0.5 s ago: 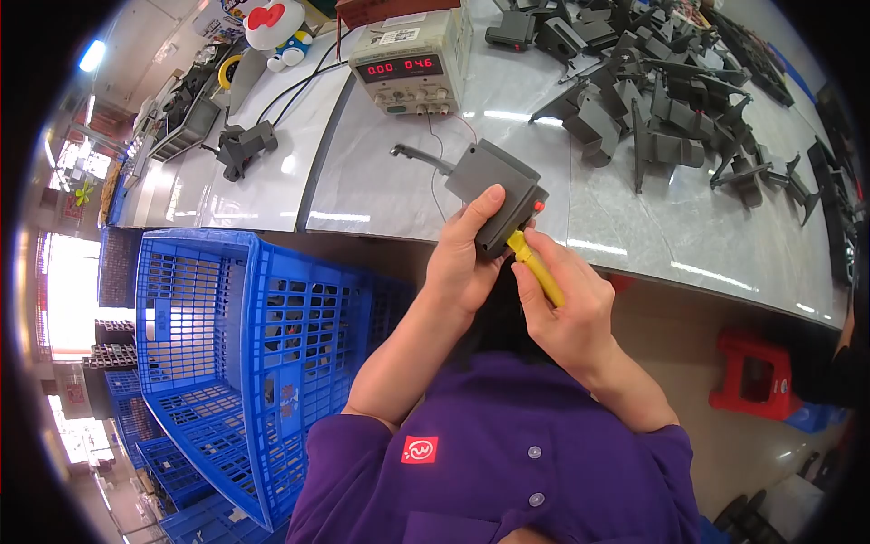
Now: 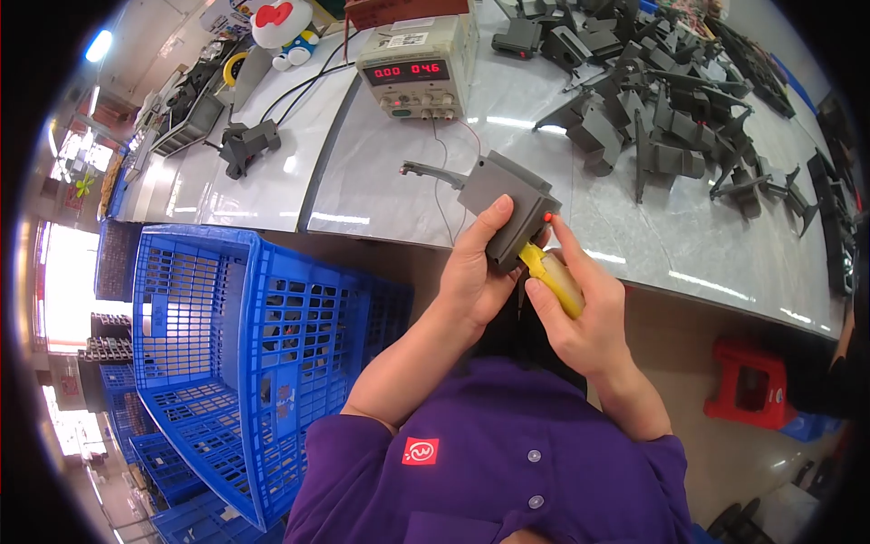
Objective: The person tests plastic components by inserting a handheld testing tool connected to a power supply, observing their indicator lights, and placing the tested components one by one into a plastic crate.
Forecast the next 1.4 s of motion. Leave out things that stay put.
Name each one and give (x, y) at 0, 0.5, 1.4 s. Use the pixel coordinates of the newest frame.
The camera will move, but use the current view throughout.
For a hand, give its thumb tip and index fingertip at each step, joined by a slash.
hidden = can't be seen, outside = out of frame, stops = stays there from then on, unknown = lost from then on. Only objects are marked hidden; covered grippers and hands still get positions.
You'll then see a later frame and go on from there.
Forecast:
dark gray plastic component: (506, 201) (505, 187) (219, 300)
yellow handheld testing tool: (551, 279) (555, 263) (700, 183)
left hand: (499, 198)/(528, 197) (529, 218)/(496, 184) (219, 289)/(198, 290)
right hand: (534, 287)/(553, 219) (557, 274)/(554, 234) (645, 186)/(683, 159)

